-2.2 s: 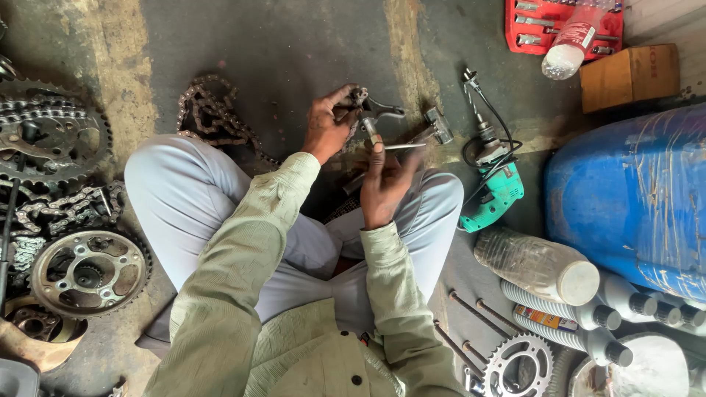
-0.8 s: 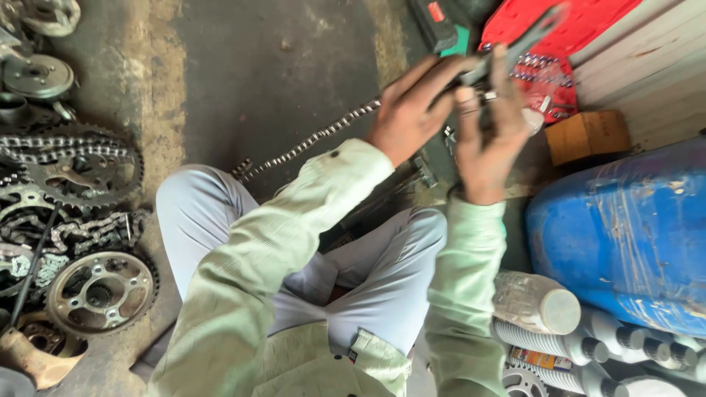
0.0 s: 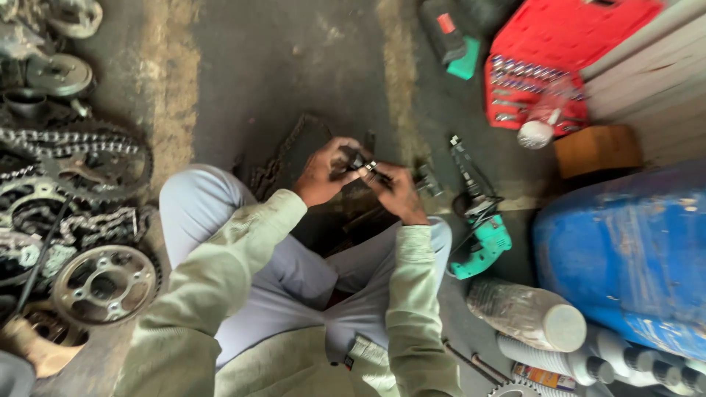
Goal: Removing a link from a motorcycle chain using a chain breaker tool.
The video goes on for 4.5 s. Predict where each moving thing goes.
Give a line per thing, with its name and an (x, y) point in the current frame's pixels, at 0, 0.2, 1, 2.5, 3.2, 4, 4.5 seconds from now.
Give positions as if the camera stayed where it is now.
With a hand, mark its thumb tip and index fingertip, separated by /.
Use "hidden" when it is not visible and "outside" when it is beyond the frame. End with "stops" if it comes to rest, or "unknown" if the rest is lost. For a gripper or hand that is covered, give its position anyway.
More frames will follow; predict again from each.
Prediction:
metal chain breaker tool: (364, 165) (348, 183) (401, 161) (361, 139) (353, 143) (360, 148) (359, 147)
dark motorcycle chain: (285, 154) (285, 148) (323, 120) (317, 139) (318, 132) stops
left hand: (359, 173)/(357, 146) (345, 196)/(354, 162) (305, 180)/(302, 166) (347, 143)/(345, 124) (343, 137)/(340, 126) (349, 146)/(347, 123) (349, 143)/(345, 123)
right hand: (360, 174)/(362, 169) (344, 189)/(346, 182) (403, 161)/(394, 173) (389, 169)/(387, 162) (373, 176)/(383, 154) (386, 170)/(391, 151) (381, 164)/(383, 152)

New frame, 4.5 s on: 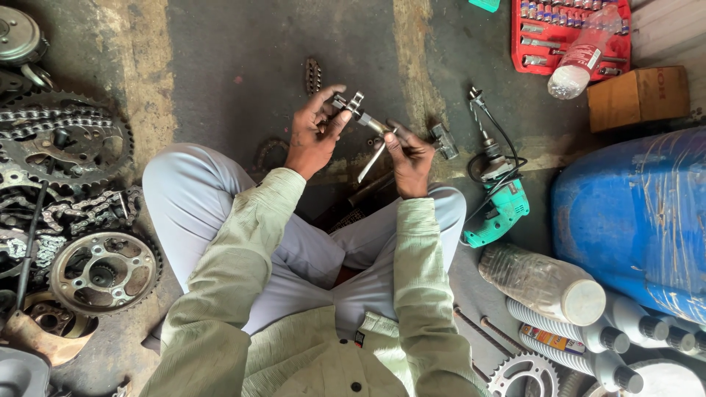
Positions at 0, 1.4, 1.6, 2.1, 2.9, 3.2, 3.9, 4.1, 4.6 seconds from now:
left hand: (352, 113)/(346, 88) (369, 143)/(349, 94) (365, 133)/(343, 93) (363, 127)/(337, 92) (360, 124)/(332, 87) (363, 134)/(337, 85) (363, 128)/(341, 98) (360, 122)/(339, 95) (361, 119)/(338, 92)
right hand: (387, 136)/(389, 121) (397, 131)/(393, 117) (394, 136)/(385, 126) (382, 141)/(383, 125) (385, 151)/(393, 124) (402, 129)/(399, 124) (383, 145)/(377, 131) (378, 142)/(373, 136) (371, 162)/(365, 148)

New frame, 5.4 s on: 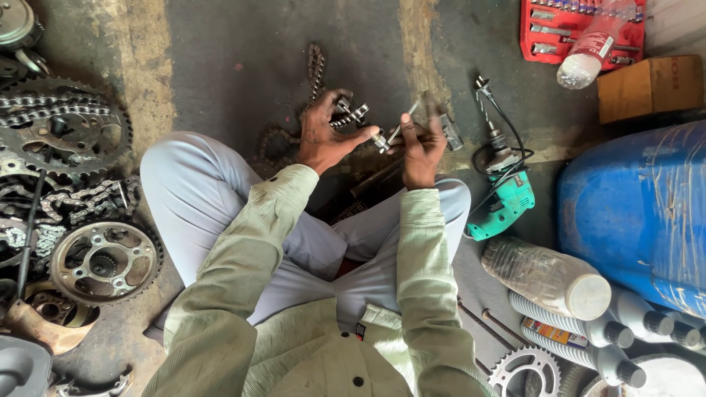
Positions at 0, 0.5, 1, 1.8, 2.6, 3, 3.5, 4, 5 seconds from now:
metal chain breaker tool: (364, 125) (356, 115) (354, 112) (359, 112) (361, 118) (358, 113) (360, 119) (365, 121) (352, 113)
left hand: (374, 129)/(354, 97) (363, 110)/(338, 86) (365, 111)/(342, 88) (361, 103)/(341, 83) (368, 113)/(349, 89) (360, 105)/(340, 85) (364, 111)/(346, 92) (369, 127)/(348, 92) (362, 119)/(342, 83)
right hand: (405, 120)/(424, 99) (366, 159)/(359, 151) (378, 148)/(372, 135) (359, 181)/(350, 147) (367, 167)/(383, 105) (355, 182)/(346, 157) (388, 162)/(384, 116) (370, 138)/(381, 109) (366, 138)/(362, 140)

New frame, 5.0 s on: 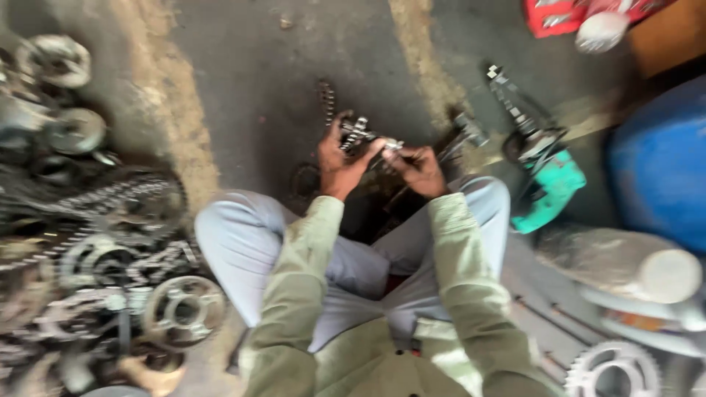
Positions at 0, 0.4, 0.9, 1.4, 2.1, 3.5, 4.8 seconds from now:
left hand: (379, 140)/(355, 113) (378, 135)/(355, 112) (379, 138)/(355, 113) (379, 137)/(356, 114) (380, 140)/(356, 116) (342, 114)/(346, 115) (353, 130)/(360, 136)
right hand: (389, 156)/(385, 159) (394, 182)/(388, 169) (407, 166)/(401, 125) (378, 191)/(374, 163) (406, 186)/(386, 164) (397, 165)/(389, 144) (409, 161)/(392, 146)

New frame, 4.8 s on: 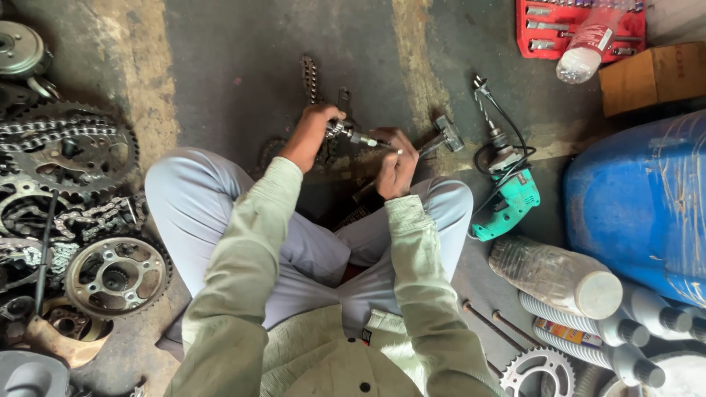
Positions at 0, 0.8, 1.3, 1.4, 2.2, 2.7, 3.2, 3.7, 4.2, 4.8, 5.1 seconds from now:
metal chain breaker tool: (353, 135) (343, 142) (340, 143) (340, 143) (348, 142) (346, 142) (345, 140) (340, 143) (341, 147) (344, 155) (338, 157)
left hand: (336, 111)/(342, 119) (361, 117)/(354, 126) (349, 97)/(354, 114) (348, 95)/(354, 118) (370, 128)/(357, 136) (368, 132)/(355, 132) (359, 121)/(352, 122) (335, 99)/(348, 110) (346, 106)/(344, 127) (358, 125)/(339, 118) (360, 130)/(327, 132)
right hand: (393, 150)/(376, 133) (359, 179)/(359, 149) (364, 178)/(361, 147) (362, 178)/(359, 147) (381, 178)/(369, 142) (388, 163)/(369, 138) (390, 168)/(372, 134) (382, 171)/(368, 137) (372, 185)/(358, 147) (364, 178)/(357, 152) (345, 187)/(348, 160)

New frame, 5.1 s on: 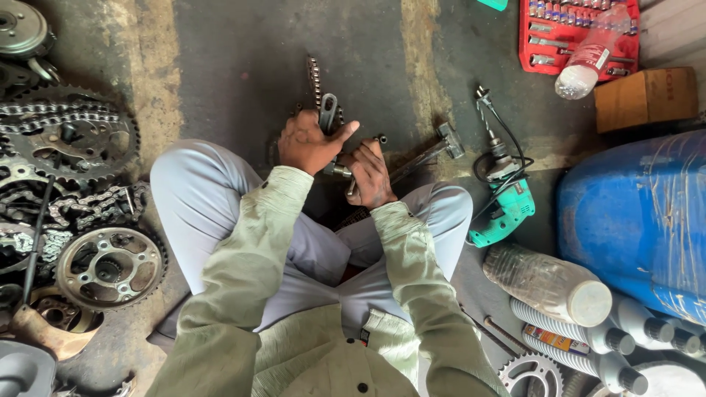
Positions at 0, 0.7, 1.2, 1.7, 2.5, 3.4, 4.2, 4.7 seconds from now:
metal chain breaker tool: (333, 154) (332, 159) (330, 161) (337, 157) (333, 159) (335, 155) (339, 156) (329, 170)
dark motorcycle chain: (317, 97) (311, 98) (328, 106) (333, 101) (327, 100) (308, 105) (340, 105) (329, 104)
left hand: (356, 128)/(323, 129) (340, 111)/(329, 133) (329, 127)/(323, 138) (333, 125)/(326, 130) (338, 123)/(328, 135) (342, 118)/(329, 127) (342, 132)/(348, 146) (336, 184)/(317, 179)
right hand: (339, 185)/(343, 158) (339, 173)/(347, 156) (341, 165)/(346, 157) (353, 163)/(360, 150) (348, 167)/(348, 158) (367, 148)/(361, 142) (371, 160)/(364, 139) (348, 186)/(338, 151)

